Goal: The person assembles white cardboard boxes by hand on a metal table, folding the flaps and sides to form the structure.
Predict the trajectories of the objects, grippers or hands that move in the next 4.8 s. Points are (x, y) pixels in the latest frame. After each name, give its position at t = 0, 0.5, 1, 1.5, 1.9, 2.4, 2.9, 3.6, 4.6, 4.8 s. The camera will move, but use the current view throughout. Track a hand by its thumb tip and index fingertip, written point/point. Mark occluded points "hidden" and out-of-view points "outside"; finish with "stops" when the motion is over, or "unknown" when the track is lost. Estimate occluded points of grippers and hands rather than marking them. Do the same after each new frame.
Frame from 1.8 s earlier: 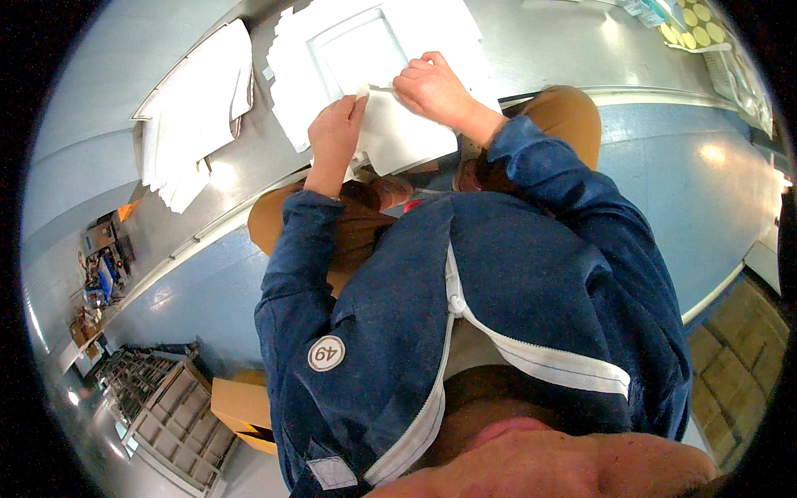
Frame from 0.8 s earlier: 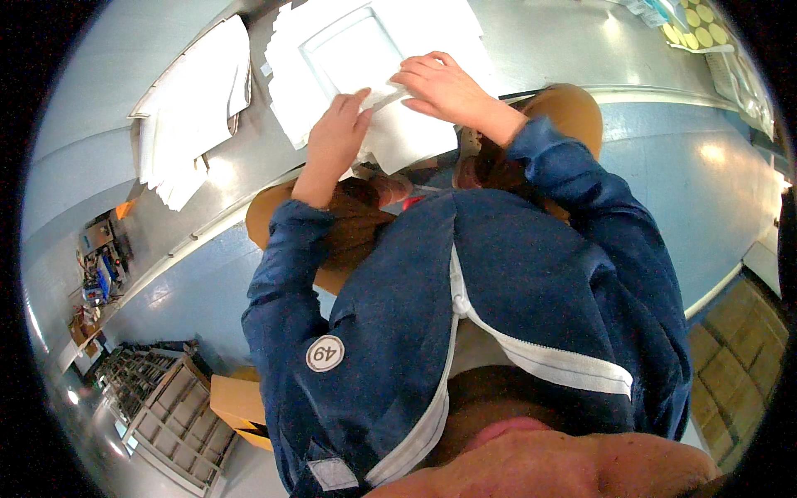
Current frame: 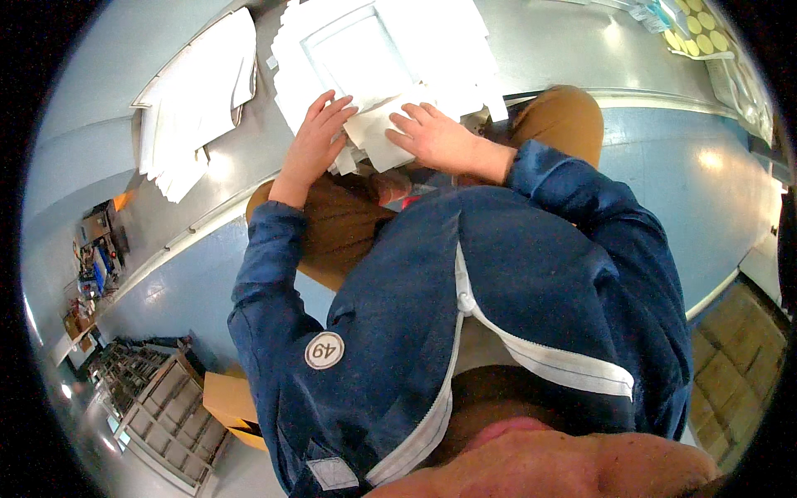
shallow white cardboard box: (359, 60) (356, 62) (357, 59) (356, 66) (354, 64) (359, 60) (367, 56) (371, 51) (375, 60) (377, 62)
left hand: (339, 135)/(355, 108) (340, 135)/(353, 111) (348, 140)/(360, 106) (363, 128)/(369, 108) (366, 122)/(370, 105) (372, 123)/(377, 106) (366, 124)/(373, 109) (358, 126)/(369, 110) (373, 128)/(364, 119) (370, 131)/(365, 118)
right hand: (422, 153)/(392, 130) (415, 153)/(400, 142) (412, 126)/(404, 119) (422, 124)/(404, 115) (396, 139)/(391, 132) (381, 116)/(380, 111) (456, 92)/(446, 73) (439, 89)/(439, 80) (436, 111)/(446, 98) (431, 109)/(441, 98)

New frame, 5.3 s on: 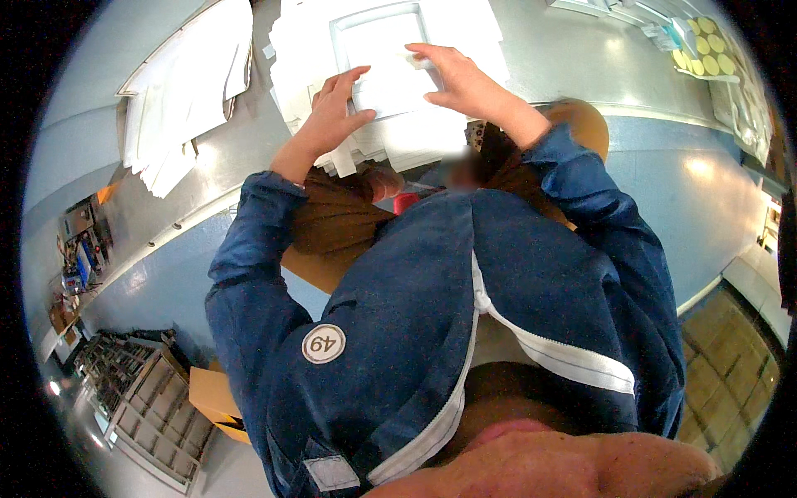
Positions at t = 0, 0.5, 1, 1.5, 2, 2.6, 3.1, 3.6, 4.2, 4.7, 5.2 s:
left hand: (371, 110)/(369, 96) (386, 124)/(380, 112) (385, 118)/(377, 108) (355, 115)/(375, 102) (361, 114)/(380, 108) (359, 125)/(374, 121) (376, 138)/(388, 122) (398, 125)/(404, 116) (403, 128)/(415, 114) stops
right hand: (425, 91)/(419, 78) (418, 108)/(421, 98) (419, 104)/(416, 103) (409, 116)/(404, 107) (413, 117)/(409, 113) (413, 120)/(409, 113) (413, 116)/(408, 112) (422, 118)/(423, 114) (422, 111)/(420, 105) (426, 106)/(421, 102) (437, 97)/(434, 99)

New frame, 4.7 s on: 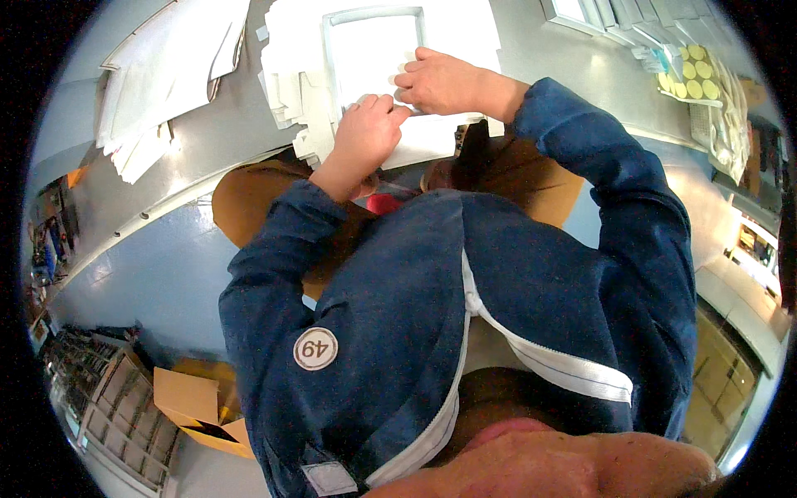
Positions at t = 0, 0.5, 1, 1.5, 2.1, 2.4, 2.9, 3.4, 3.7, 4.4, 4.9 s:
shallow white cardboard box: (376, 60) (381, 62) (381, 64) (386, 63) (387, 64) (390, 66) (397, 71) (388, 60) (399, 62) outside outside
left hand: (392, 124)/(403, 116) (396, 123)/(408, 113) (395, 123)/(407, 115) (399, 124)/(408, 117) (398, 124)/(409, 116) (399, 125)/(411, 117) (405, 129)/(416, 119) (401, 126)/(402, 112) (390, 127)/(377, 119) (362, 122)/(345, 89) (360, 123)/(345, 91)
right hand: (417, 105)/(413, 100) (430, 97)/(427, 98) (426, 96)/(418, 94) (425, 101)/(418, 99) (427, 101)/(421, 99) (429, 101)/(425, 99) (440, 107)/(433, 104) (431, 120)/(427, 116) (422, 115)/(418, 114) (601, 24)/(593, 13) (563, 5)/outside

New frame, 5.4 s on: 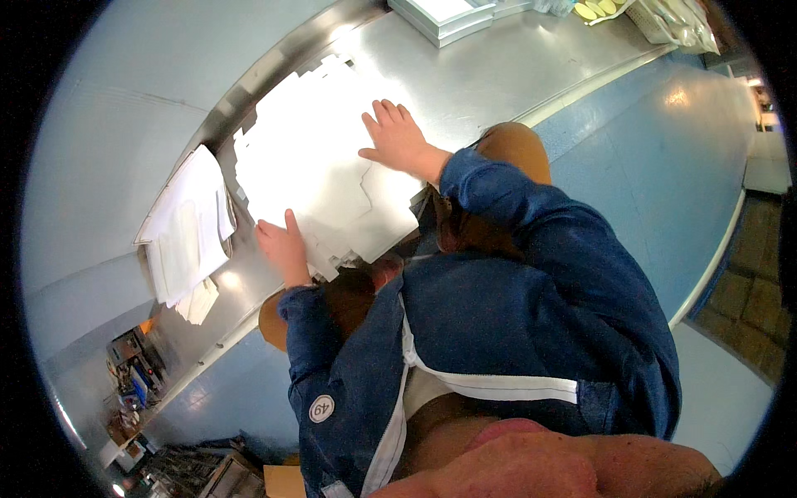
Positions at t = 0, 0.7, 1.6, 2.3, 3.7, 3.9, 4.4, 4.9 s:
white die-cut cardboard box blank: (334, 168) (324, 181) (342, 171) (346, 176) (331, 179) (346, 164) (335, 178) (343, 173)
left hand: (288, 213)/(256, 219) (274, 225)/(256, 230) (279, 194)/(281, 191) (330, 151)/(297, 152) (318, 176)/(296, 163) (325, 154)/(296, 144) (314, 168)/(283, 181) (305, 183)/(291, 178)
right hand: (362, 146)/(365, 108) (357, 133)/(366, 102) (372, 130)/(373, 123) (320, 146)/(340, 127) (310, 171)/(311, 136) (313, 132)/(325, 109) (300, 192)/(292, 155) (305, 180)/(299, 187)

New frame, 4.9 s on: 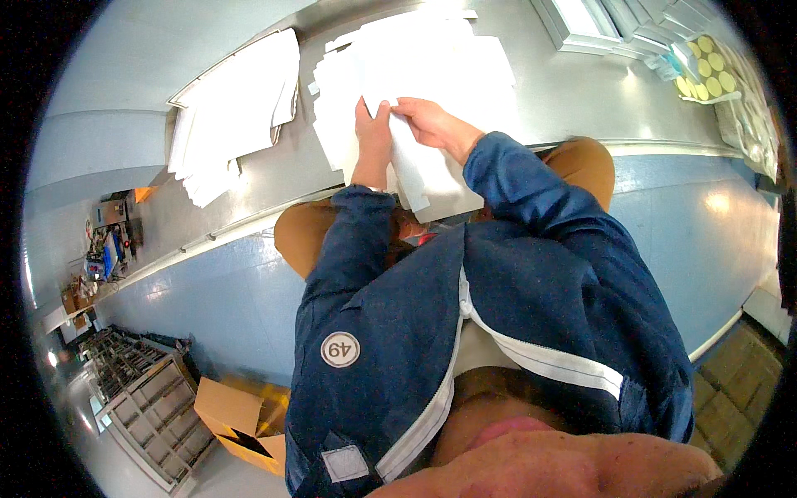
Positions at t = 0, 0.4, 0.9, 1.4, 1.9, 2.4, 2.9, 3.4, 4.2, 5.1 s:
white die-cut cardboard box blank: (423, 112) (426, 112) (427, 106) (443, 107) (436, 110) (426, 115) (425, 117) (417, 120) (413, 114) (433, 108)
left hand: (387, 102)/(371, 93) (371, 98)/(373, 92) (385, 95)/(371, 92) (393, 96)/(373, 99) (384, 105)/(363, 110) (372, 101)/(360, 107) (372, 112)/(360, 110) (375, 120)/(352, 96) (386, 98)/(386, 88) (397, 102)/(394, 88)
right hand: (391, 99)/(380, 103) (393, 113)/(392, 119) (393, 115)/(400, 116) (395, 121)/(412, 111) (395, 138)/(395, 130) (376, 155)/(380, 131) (376, 163)/(382, 150) (433, 138)/(439, 129) (407, 138)/(432, 100) (489, 97)/(499, 83)

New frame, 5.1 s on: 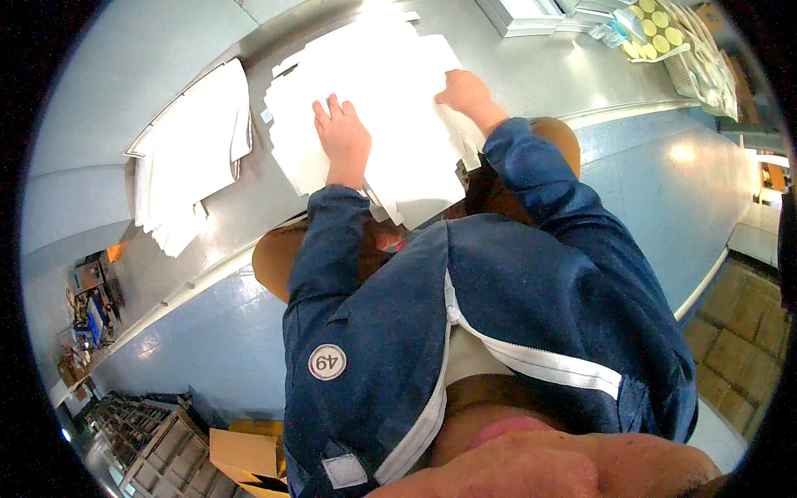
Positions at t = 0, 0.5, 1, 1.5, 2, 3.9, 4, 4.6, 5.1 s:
white die-cut cardboard box blank: (386, 118) (385, 117) (376, 123) (376, 125) (376, 122) (357, 136) (356, 136) (366, 141) (364, 137)
left hand: (350, 119)/(345, 106) (352, 120)/(346, 103) (393, 110)/(395, 83) (386, 90)/(389, 88) (383, 85)/(385, 84) (379, 88)/(369, 85) (380, 89)/(367, 85) (367, 103)/(350, 84) (324, 149)/(303, 135)
right hand: (439, 97)/(446, 82) (404, 99)/(420, 76) (394, 99)/(413, 94) (403, 84)/(414, 98) (387, 98)/(414, 94) (394, 110)/(400, 107) (395, 110)/(401, 107) (399, 117)/(414, 105) (403, 107)/(406, 99)

